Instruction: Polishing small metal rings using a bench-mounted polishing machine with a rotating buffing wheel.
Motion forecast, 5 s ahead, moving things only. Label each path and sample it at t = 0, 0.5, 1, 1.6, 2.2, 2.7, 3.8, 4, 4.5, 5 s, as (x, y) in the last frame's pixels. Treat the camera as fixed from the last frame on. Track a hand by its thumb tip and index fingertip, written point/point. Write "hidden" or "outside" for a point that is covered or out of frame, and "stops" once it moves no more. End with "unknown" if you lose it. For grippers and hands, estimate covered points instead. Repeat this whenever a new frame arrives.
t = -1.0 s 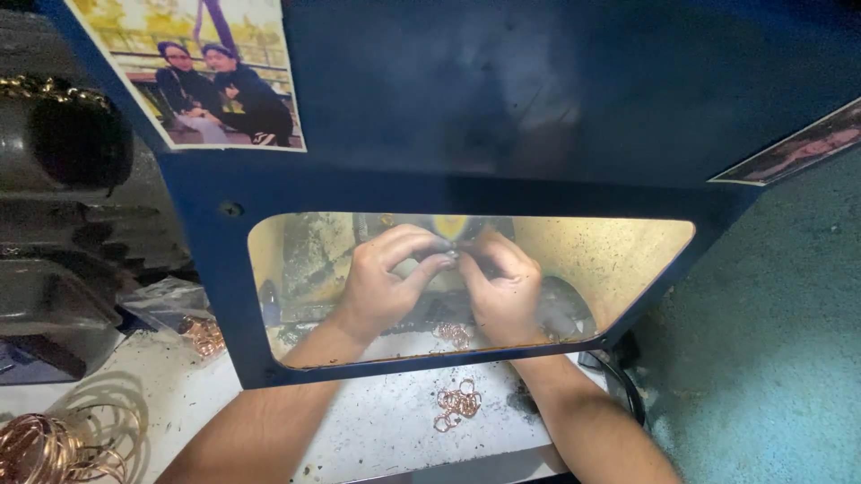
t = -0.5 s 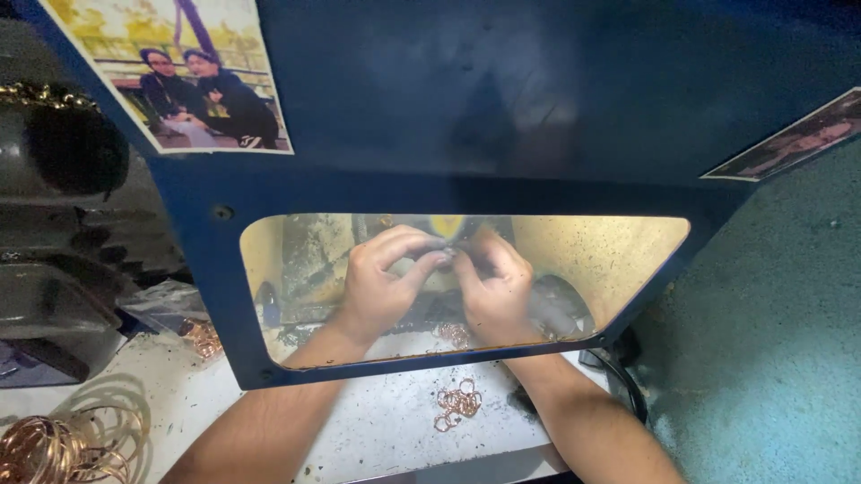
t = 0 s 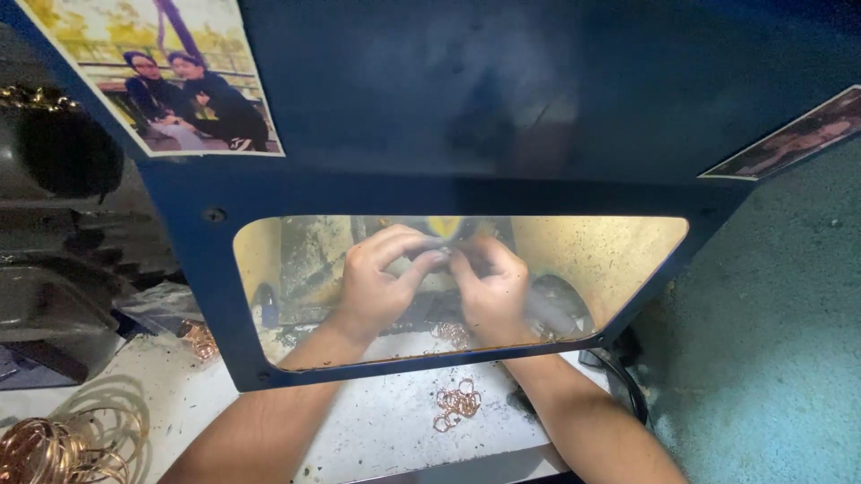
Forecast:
small copper-colored ring: (445, 251) (449, 252) (452, 269) (442, 243) (441, 257) (437, 243) (438, 252) (438, 247) (433, 249) (436, 239)
left hand: (445, 249)/(444, 245) (447, 254)/(447, 250) (448, 276)/(444, 252) (432, 239)/(435, 232) (435, 250)/(438, 244) (433, 242)/(430, 231) (436, 247)/(437, 235) (438, 243)/(436, 227) (430, 247)/(432, 227) (433, 240)/(431, 227)
right hand: (447, 247)/(446, 251) (453, 248)/(451, 253) (457, 270)/(454, 266) (437, 244)/(430, 256) (445, 257)/(444, 255) (434, 246)/(431, 253) (440, 252)/(444, 250) (434, 246)/(436, 248) (435, 246)/(442, 248) (435, 240)/(432, 240)

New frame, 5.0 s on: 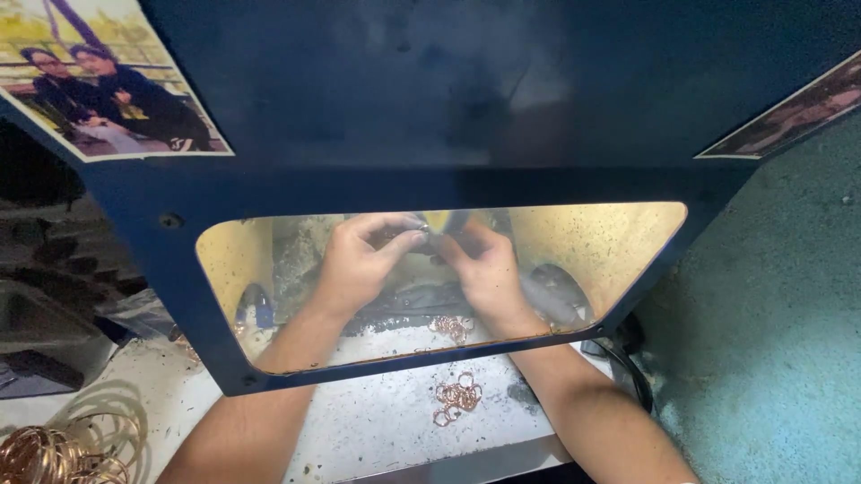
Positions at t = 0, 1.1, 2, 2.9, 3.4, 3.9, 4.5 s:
small copper-colored ring: (428, 233) (432, 244) (440, 271) hidden hidden hidden hidden
small copper-colored ring: hidden hidden hidden hidden hidden (439, 404) (425, 290)
left hand: (424, 233)/(423, 220) (429, 240)/(430, 228) (419, 250)/(417, 228) (423, 234)/(422, 239) stops
right hand: (426, 233)/(424, 234) (434, 243)/(439, 241) (439, 273)/(444, 262) (412, 338)/(418, 327) (447, 319)/(436, 310) (442, 413)/(449, 392) (428, 292)/(428, 281)

